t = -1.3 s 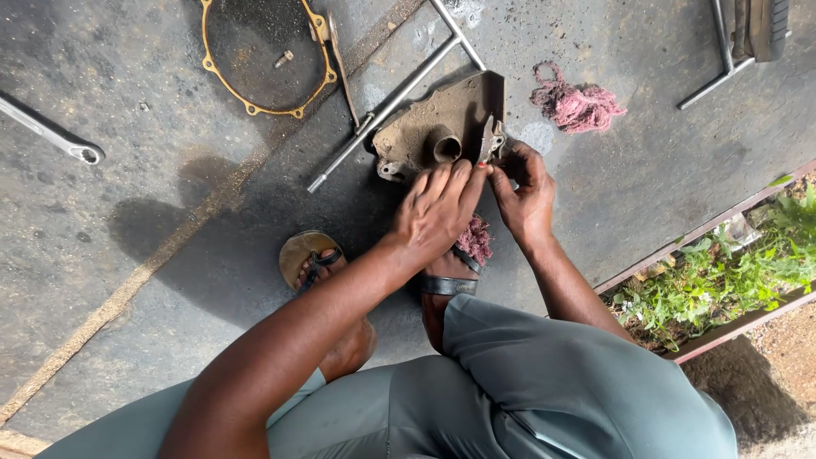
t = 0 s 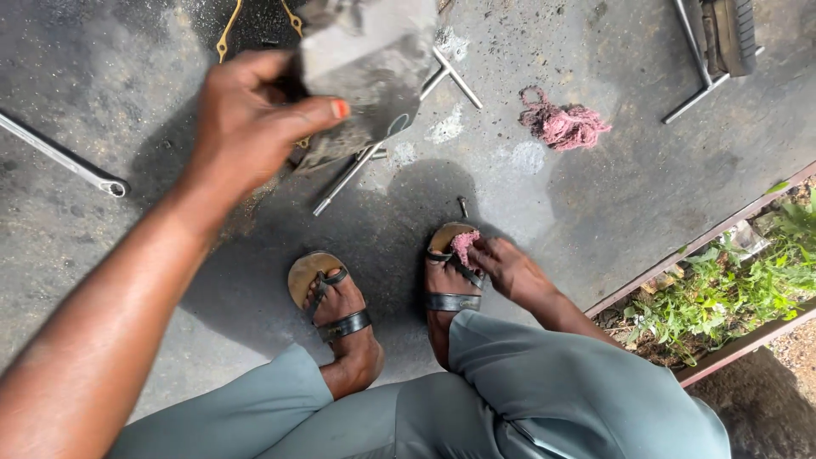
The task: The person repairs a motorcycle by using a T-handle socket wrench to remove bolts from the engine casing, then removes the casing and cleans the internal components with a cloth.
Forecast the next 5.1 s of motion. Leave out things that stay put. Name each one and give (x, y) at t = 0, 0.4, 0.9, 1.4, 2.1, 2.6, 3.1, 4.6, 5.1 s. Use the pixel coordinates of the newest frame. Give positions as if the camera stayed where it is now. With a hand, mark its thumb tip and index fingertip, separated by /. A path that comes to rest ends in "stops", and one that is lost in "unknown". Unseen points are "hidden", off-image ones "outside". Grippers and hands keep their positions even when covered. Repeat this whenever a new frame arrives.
grey metal engine cover: (363, 70) (169, 144) (284, 217) (298, 244) (274, 251) (160, 157) (129, 149) (106, 121) (64, 124)
small pink thread rag: (465, 246) (455, 265) stops
dark metal bolt: (463, 207) (464, 218) (397, 201) (258, 168) (266, 162) hidden hidden (283, 162) hidden
left hand: (339, 108)/(327, 81) (141, 213)/(115, 175) (246, 261)/(248, 214) (261, 269)/(267, 224) (256, 277)/(254, 234) (119, 209)/(118, 189) (84, 207)/(82, 208) (78, 198)/(83, 178) (103, 211)/(56, 169)
right hand: (489, 267)/(469, 249) (473, 220)/(485, 209) (465, 218)/(464, 196) (257, 202)/(248, 180) (260, 217)/(276, 191) (342, 116)/(333, 122) (352, 139)/(346, 130) (280, 164)/(273, 168) (410, 226)/(380, 191)

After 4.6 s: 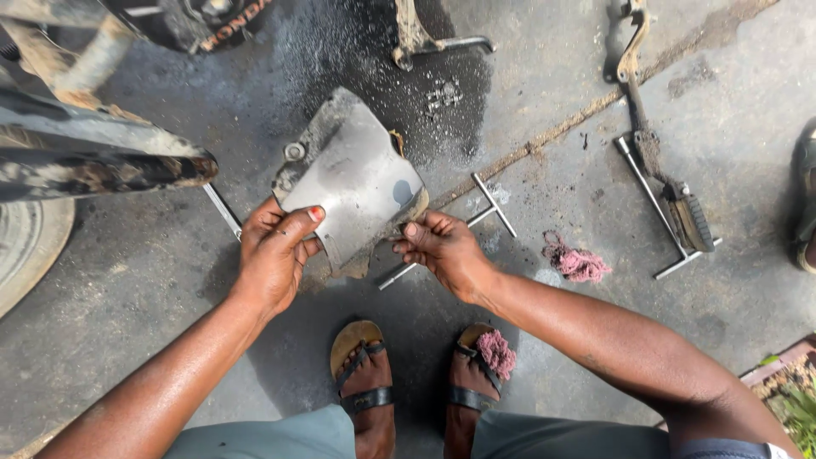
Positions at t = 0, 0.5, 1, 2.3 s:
grey metal engine cover: (349, 179) (332, 175) (326, 172) (435, 63)
T-handle socket wrench: (469, 223) (469, 223) (469, 223) (464, 240)
left hand: (314, 213)/(317, 205) (326, 222)/(309, 197) (325, 216)/(306, 191) (415, 141)/(391, 101)
right hand: (412, 228)/(404, 232) (468, 309)/(450, 276) (498, 351)/(486, 337) (517, 246)/(523, 245)

